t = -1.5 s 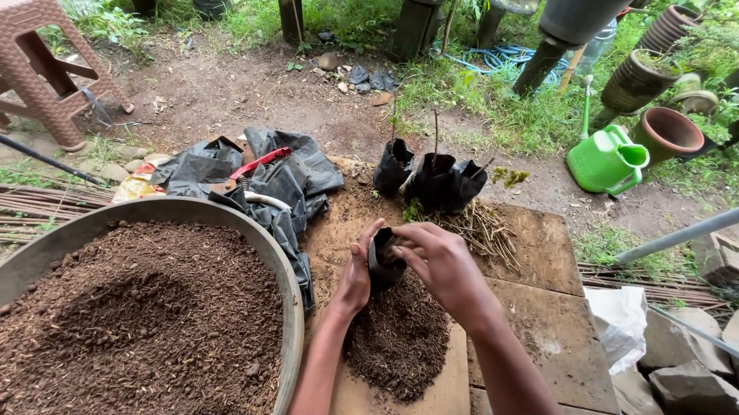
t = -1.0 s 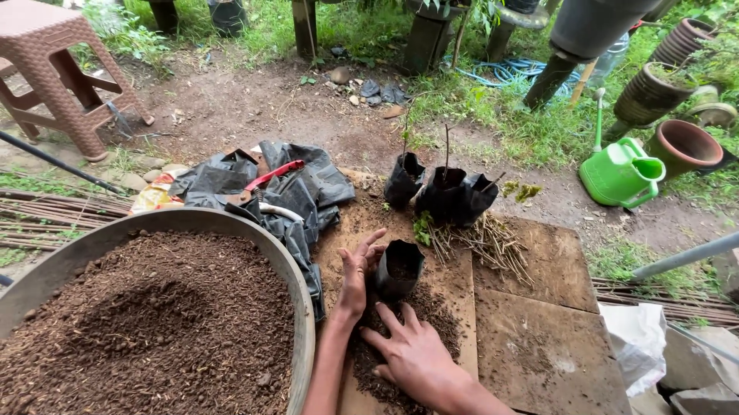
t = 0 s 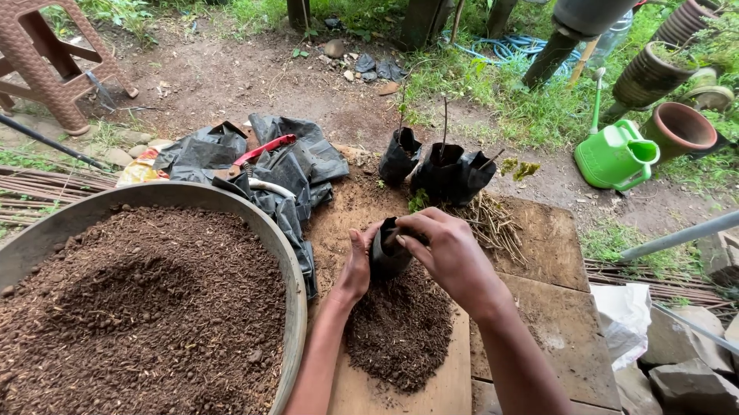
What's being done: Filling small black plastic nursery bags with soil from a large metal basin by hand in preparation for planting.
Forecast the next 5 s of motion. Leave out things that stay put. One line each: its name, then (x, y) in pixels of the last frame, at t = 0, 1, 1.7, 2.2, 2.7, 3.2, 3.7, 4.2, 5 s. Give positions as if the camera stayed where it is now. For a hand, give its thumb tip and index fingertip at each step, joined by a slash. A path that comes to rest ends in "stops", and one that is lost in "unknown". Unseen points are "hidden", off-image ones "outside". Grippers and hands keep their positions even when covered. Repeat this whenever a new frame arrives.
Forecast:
small black plastic nursery bag: (388, 250) (395, 244) (395, 244) (396, 245) (381, 235) (395, 244) (386, 248) (392, 245) (385, 248)
left hand: (346, 231)/(399, 222) (342, 231)/(391, 216) (294, 239)/(347, 213) (365, 242)/(394, 217) (402, 253)/(373, 202) (361, 241)/(386, 205) (347, 231)/(396, 217) (360, 238)/(396, 220) (351, 231)/(400, 220)
right hand: (404, 240)/(396, 223) (382, 326)/(372, 317) (357, 298)/(353, 283) (390, 336)/(382, 314) (383, 330)/(386, 301) (392, 330)/(381, 320) (400, 240)/(390, 227) (403, 371)/(381, 340) (398, 239)/(389, 223)

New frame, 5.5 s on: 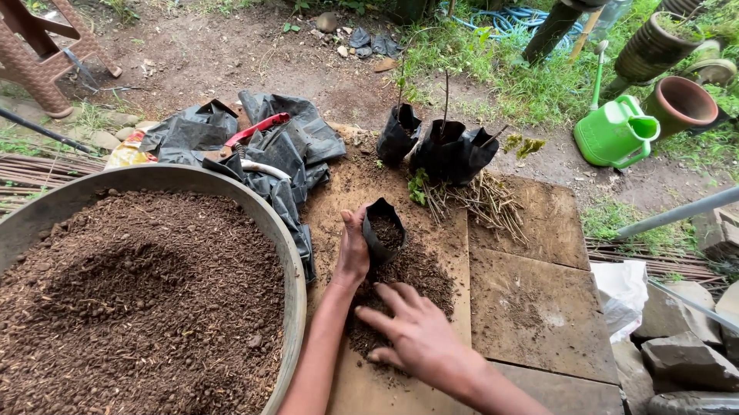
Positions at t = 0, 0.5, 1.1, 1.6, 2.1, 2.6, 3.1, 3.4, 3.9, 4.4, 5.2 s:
left hand: (348, 216)/(392, 216) (350, 220)/(389, 205) (339, 212)/(400, 208) (340, 215)/(403, 210) (344, 219)/(403, 208) (347, 218)/(398, 210) (347, 219)/(390, 210) (338, 223)/(380, 211) (347, 224)/(391, 214) (343, 220)/(392, 210) (410, 259)/(375, 196)
right hand: (369, 358)/(358, 309) (382, 324)/(371, 313) (403, 214)/(395, 199) (368, 278)/(391, 233) (367, 267)/(393, 216) (356, 274)/(384, 207) (383, 335)/(386, 290) (403, 255)/(397, 228) (407, 326)/(406, 277) (394, 317)/(385, 303) (426, 283)/(420, 268)

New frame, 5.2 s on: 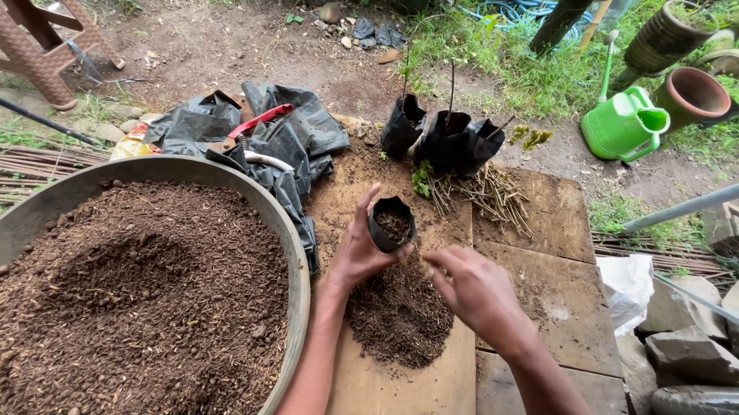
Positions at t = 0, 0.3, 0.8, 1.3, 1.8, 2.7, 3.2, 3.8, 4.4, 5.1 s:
left hand: (414, 251)/(380, 187) (408, 244)/(385, 184) (374, 226)/(388, 186) (339, 204)/(400, 192) (313, 205)/(375, 186) (358, 214)/(403, 202) (349, 209)/(409, 202) (347, 206)/(398, 187) (352, 212)/(403, 196) (346, 213)/(402, 197)
right hand: (430, 275)/(424, 260) (368, 318)/(363, 278) (396, 303)/(386, 294) (404, 225)/(392, 207) (355, 351)/(347, 322) (401, 310)/(388, 296) (405, 220)/(394, 207) (385, 269)/(402, 190) (377, 266)/(396, 206) (373, 265)/(390, 209)

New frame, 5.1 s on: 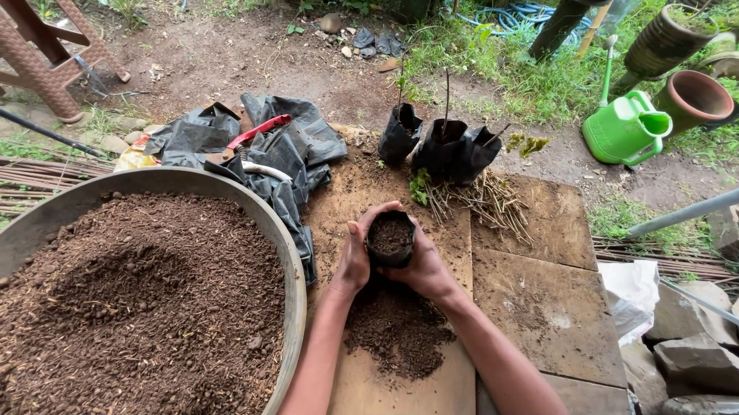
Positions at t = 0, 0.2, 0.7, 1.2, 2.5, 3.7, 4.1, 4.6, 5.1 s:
left hand: (341, 223)/(398, 206) (343, 223)/(395, 204) (342, 225)/(395, 203) (348, 218)/(396, 201) (343, 222)/(383, 203) (347, 220)/(398, 208) (348, 225)/(385, 206) (335, 222)/(399, 206) (339, 223)/(402, 209)
right hand: (370, 274)/(387, 217) (364, 273)/(391, 210) (364, 267)/(395, 211) (385, 271)/(409, 203) (396, 311)/(388, 304) (375, 333)/(362, 308) (389, 305)/(379, 296) (401, 232)/(383, 220) (412, 239)/(382, 222)

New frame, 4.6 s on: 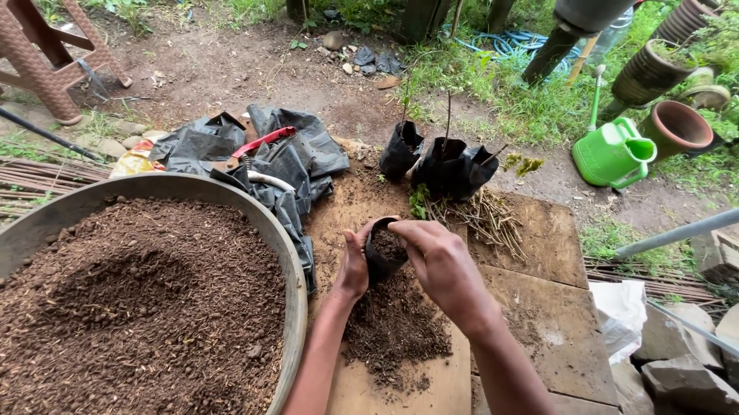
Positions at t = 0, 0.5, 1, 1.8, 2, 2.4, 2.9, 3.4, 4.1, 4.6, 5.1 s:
left hand: (342, 231)/(404, 217) (346, 231)/(406, 221) (319, 223)/(374, 214) (344, 226)/(387, 217) (346, 225)/(387, 217) (346, 226)/(382, 214) (345, 231)/(393, 220) (341, 229)/(394, 210) (343, 227)/(392, 208) (344, 232)/(392, 213) (343, 226)/(390, 219)
right hand: (406, 242)/(389, 230) (416, 249)/(388, 232) (354, 361)/(344, 318) (384, 322)/(382, 302) (371, 361)/(374, 300) (405, 337)/(380, 312) (404, 270)/(392, 262) (398, 247)/(392, 223) (368, 282)/(386, 223) (365, 271)/(391, 219) (406, 262)/(410, 222)

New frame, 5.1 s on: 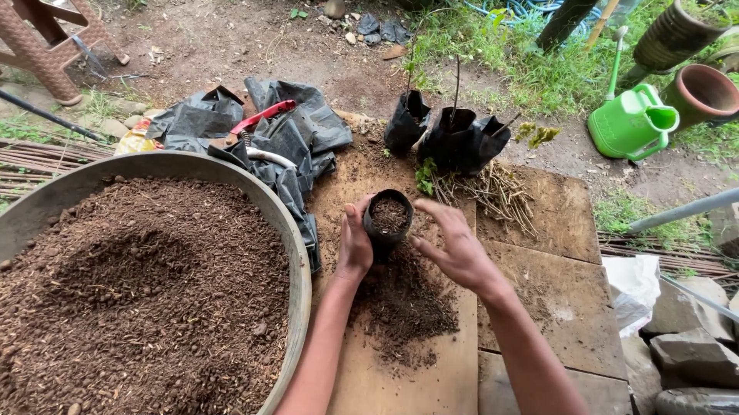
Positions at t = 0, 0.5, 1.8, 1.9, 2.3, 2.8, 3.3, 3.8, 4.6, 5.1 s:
left hand: (345, 207)/(395, 199) (344, 211)/(384, 203) (349, 210)/(391, 204) (349, 210)/(391, 205) (346, 208)/(401, 204) (343, 206)/(398, 209) (339, 208)/(389, 197) (329, 329)/(346, 275) outside (346, 370)/(359, 361)
right hand: (411, 243)/(415, 201) (370, 339)/(366, 320) (426, 306)/(396, 288) (400, 311)/(393, 291) (405, 226)/(396, 217) (406, 243)/(377, 214) (426, 235)/(403, 196) (351, 258)/(340, 233) (169, 320)/(196, 299) (340, 272)/(342, 264)

